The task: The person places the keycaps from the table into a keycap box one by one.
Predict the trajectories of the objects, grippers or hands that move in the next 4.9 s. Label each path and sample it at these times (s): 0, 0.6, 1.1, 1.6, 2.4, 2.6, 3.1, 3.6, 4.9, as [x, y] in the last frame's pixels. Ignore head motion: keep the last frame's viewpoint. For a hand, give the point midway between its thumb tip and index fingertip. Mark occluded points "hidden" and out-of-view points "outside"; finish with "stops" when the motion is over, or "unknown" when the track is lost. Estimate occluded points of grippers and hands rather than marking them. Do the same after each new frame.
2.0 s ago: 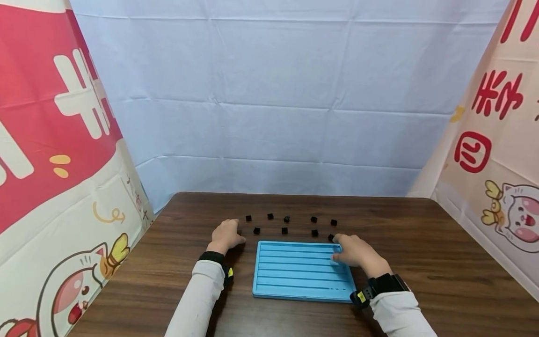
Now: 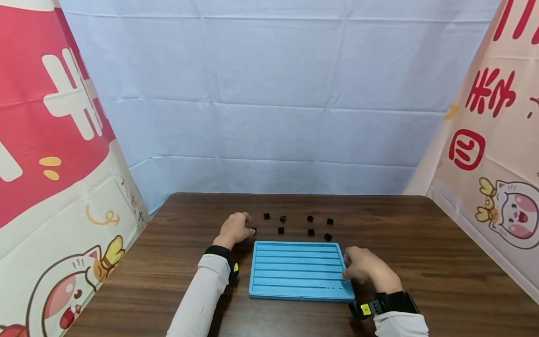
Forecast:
right hand: [350, 270] [348, 269] [349, 273] [356, 281] [353, 279] stops

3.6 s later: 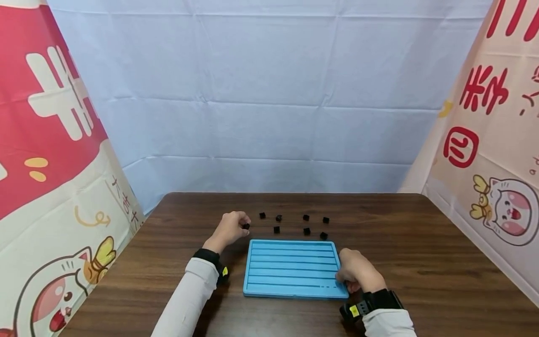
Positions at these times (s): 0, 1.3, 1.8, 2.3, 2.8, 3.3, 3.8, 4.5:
black keycap: [246, 227] [253, 231] [254, 233] [255, 234] [254, 235] [257, 239] [255, 247] [255, 250]
left hand: [255, 228] [262, 232] [260, 234] [261, 236] [260, 236] [263, 241] [261, 248] [261, 251]

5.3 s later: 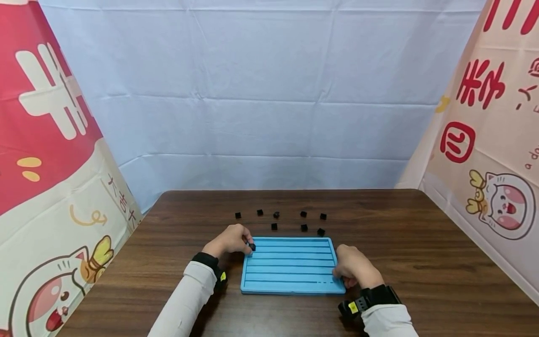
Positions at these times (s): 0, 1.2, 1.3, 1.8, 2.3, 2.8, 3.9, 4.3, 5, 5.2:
left hand: [258, 248] [264, 230] [263, 230] [258, 225] [255, 221] [252, 215] [251, 219] [247, 218] stops

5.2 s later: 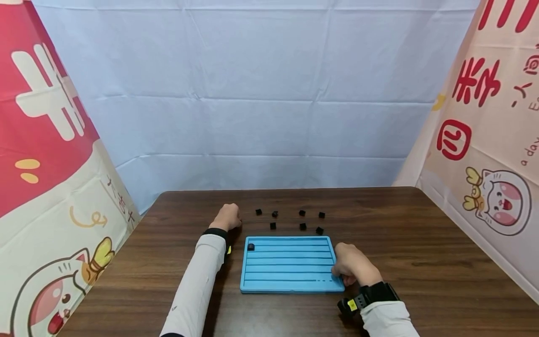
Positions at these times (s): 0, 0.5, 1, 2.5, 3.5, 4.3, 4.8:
black keycap: hidden hidden hidden [237, 211] [246, 218] [249, 220] [250, 223]
left hand: [245, 221] [244, 222] [245, 219] [249, 215] [253, 220] [258, 222] [258, 225]

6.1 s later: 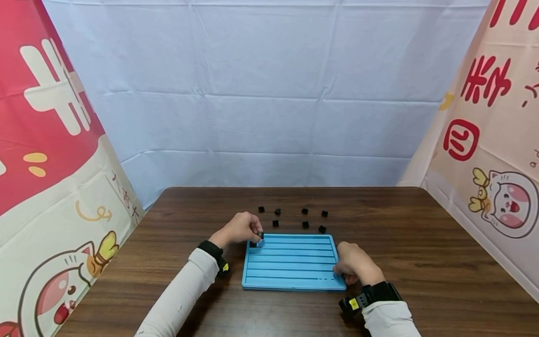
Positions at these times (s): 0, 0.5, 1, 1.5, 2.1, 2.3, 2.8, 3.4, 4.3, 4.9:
left hand: [267, 237] [268, 243] [267, 245] [267, 246] [266, 246] [266, 246] [266, 245] [271, 235] [269, 227] [268, 217]

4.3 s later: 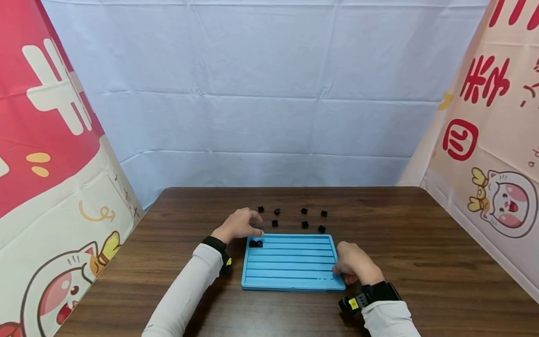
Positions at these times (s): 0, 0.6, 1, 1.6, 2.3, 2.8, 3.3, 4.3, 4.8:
left hand: [269, 227] [267, 217] [268, 214] [270, 214] [272, 216] [269, 218] stops

